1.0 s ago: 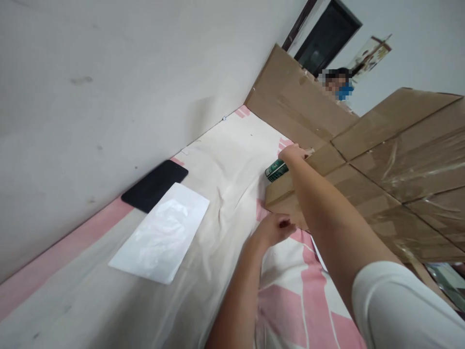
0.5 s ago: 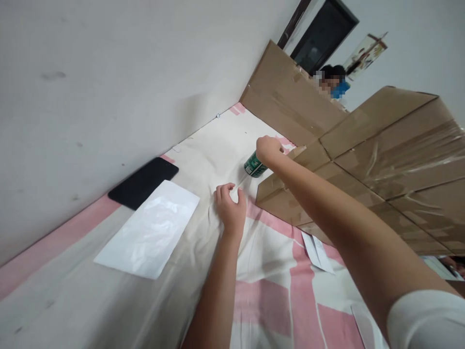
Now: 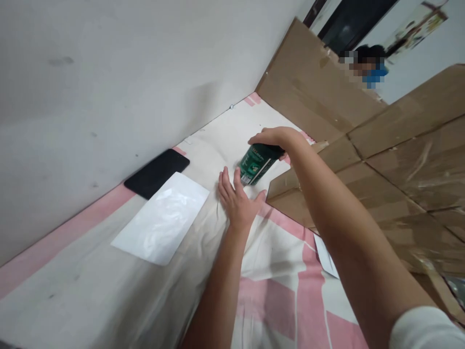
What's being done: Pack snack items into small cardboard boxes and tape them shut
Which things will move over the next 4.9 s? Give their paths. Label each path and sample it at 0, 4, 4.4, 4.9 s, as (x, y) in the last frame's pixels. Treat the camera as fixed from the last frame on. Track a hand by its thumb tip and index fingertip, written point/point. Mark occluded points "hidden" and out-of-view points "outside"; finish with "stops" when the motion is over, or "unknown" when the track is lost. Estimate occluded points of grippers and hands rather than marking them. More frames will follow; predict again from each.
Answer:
green bottle: (259, 162) outside outside outside
left hand: (261, 191)/(239, 171) outside outside outside
right hand: (248, 146)/(260, 142) outside outside outside

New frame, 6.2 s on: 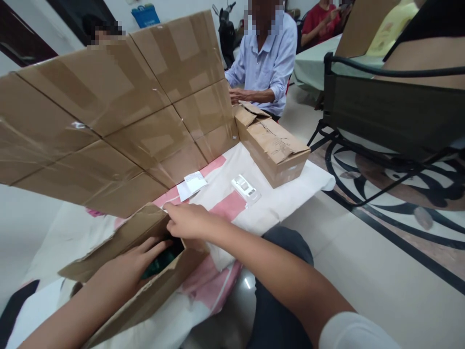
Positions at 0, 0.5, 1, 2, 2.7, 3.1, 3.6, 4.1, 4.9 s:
green bottle: (161, 262) (153, 264) (143, 267) hidden hidden hidden hidden hidden hidden
small cardboard box: (142, 273) (145, 273) (145, 270) (146, 248) (147, 239) stops
left hand: (153, 264)/(172, 244) (163, 268)/(180, 261) outside/(89, 309) (159, 265)/(151, 242) (257, 203)/(242, 174) (258, 206)/(242, 177) (257, 207)/(237, 178) (259, 210)/(237, 179) (258, 209)/(233, 178)
right hand: (171, 224)/(168, 218) (169, 221)/(171, 220) (175, 224)/(182, 214) (168, 197)/(170, 207) (246, 155)/(246, 174) (246, 159)/(244, 173) (239, 165)/(241, 174) (243, 168)/(242, 175) (254, 184)/(253, 188)

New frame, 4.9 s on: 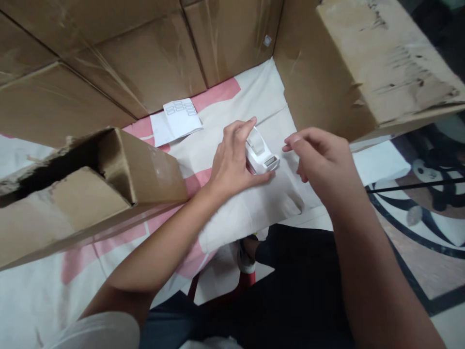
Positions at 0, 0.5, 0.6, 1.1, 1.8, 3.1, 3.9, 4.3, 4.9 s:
white tape dispenser: (260, 151) (259, 151) (259, 150) (261, 153) (261, 154) (262, 155) (267, 159) stops
strip of clear tape: hidden hidden hidden (279, 175) (286, 183) (286, 185) (282, 184) (279, 184) (278, 184)
left hand: (279, 182)/(256, 119) (280, 181)/(255, 120) (280, 181)/(255, 119) (278, 184)/(257, 120) (277, 185)/(261, 121) (277, 185)/(263, 120) (281, 191)/(272, 128) (282, 177)/(268, 124) (281, 173)/(270, 127)
right hand: (291, 142)/(286, 148) (282, 152)/(273, 154) (283, 155)/(274, 158) (293, 184)/(283, 188) (298, 201)/(296, 201) (304, 210)/(300, 211) (296, 206)/(292, 208) stops

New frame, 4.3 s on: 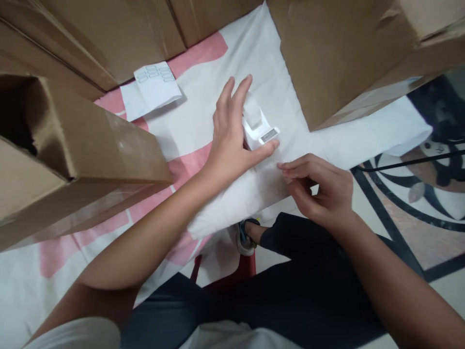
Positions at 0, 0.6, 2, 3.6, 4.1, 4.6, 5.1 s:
strip of clear tape: (275, 157) (275, 157) (275, 159) (274, 170) (271, 167) (269, 169) (285, 166)
left hand: (279, 148)/(260, 76) (278, 142)/(262, 79) (277, 152)/(269, 79) unknown
right hand: (292, 182)/(287, 184) (294, 185)/(289, 186) (292, 187)/(287, 188) (284, 198)/(280, 205) (282, 196)/(278, 201) (278, 191)/(277, 201) (286, 191)/(285, 200)

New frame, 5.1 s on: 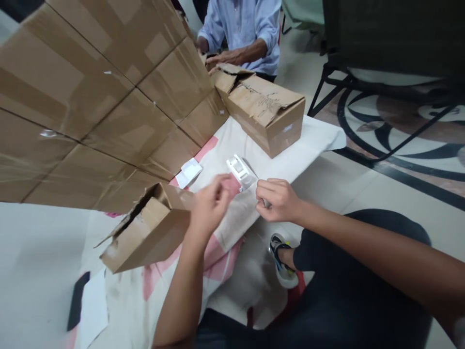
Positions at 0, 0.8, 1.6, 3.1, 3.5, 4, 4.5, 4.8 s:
small cardboard box: (149, 229) (149, 229) (149, 229) (149, 229) (121, 243) (102, 250) (143, 227) (143, 224)
white tape dispenser: (240, 171) (240, 171) (237, 171) (230, 170) stops
strip of clear tape: (254, 186) (257, 187) (244, 192) (143, 266) (84, 250) (101, 261) (136, 202) (132, 190)
left hand: (228, 190)/(231, 183) (251, 193)/(250, 193) (256, 200)/(255, 206) (145, 275)/(137, 273) (97, 266)/(95, 247) (95, 262)/(90, 250) (139, 246)/(115, 225) (155, 238)/(136, 228)
right hand: (262, 199)/(262, 204) (271, 187)/(271, 189) (249, 206)/(240, 174) (144, 257)/(154, 249) (107, 257)/(78, 257) (102, 285)/(97, 256) (139, 203)/(138, 204) (141, 189)/(133, 192)

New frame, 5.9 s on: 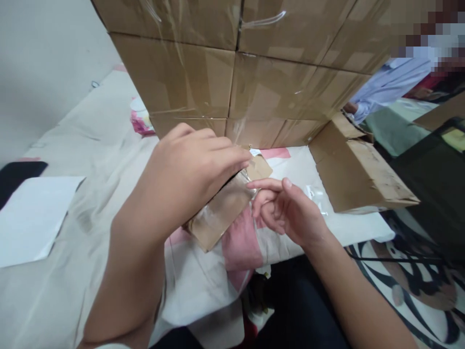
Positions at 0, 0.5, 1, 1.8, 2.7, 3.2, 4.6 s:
small cardboard box: (225, 204) (225, 204) (233, 212) (272, 237) (275, 236) (278, 236) (211, 245)
strip of clear tape: (248, 179) (252, 181) (278, 174) (266, 183) (268, 184) (268, 185) (250, 201)
white label sheet: (255, 152) (255, 152) (255, 152) (255, 152) (255, 152) (255, 152) (278, 172)
left hand: (248, 164)/(247, 171) (248, 197)/(254, 166) (253, 184)/(248, 171) (270, 192)/(268, 170) (254, 185)/(245, 191) (255, 186)/(235, 183) unknown
right hand: (278, 177)/(248, 190) (281, 183)/(277, 202) (284, 176)/(277, 199) (276, 187)/(291, 208) (277, 180)/(301, 193) (279, 185)/(279, 178) (298, 165)/(299, 152)

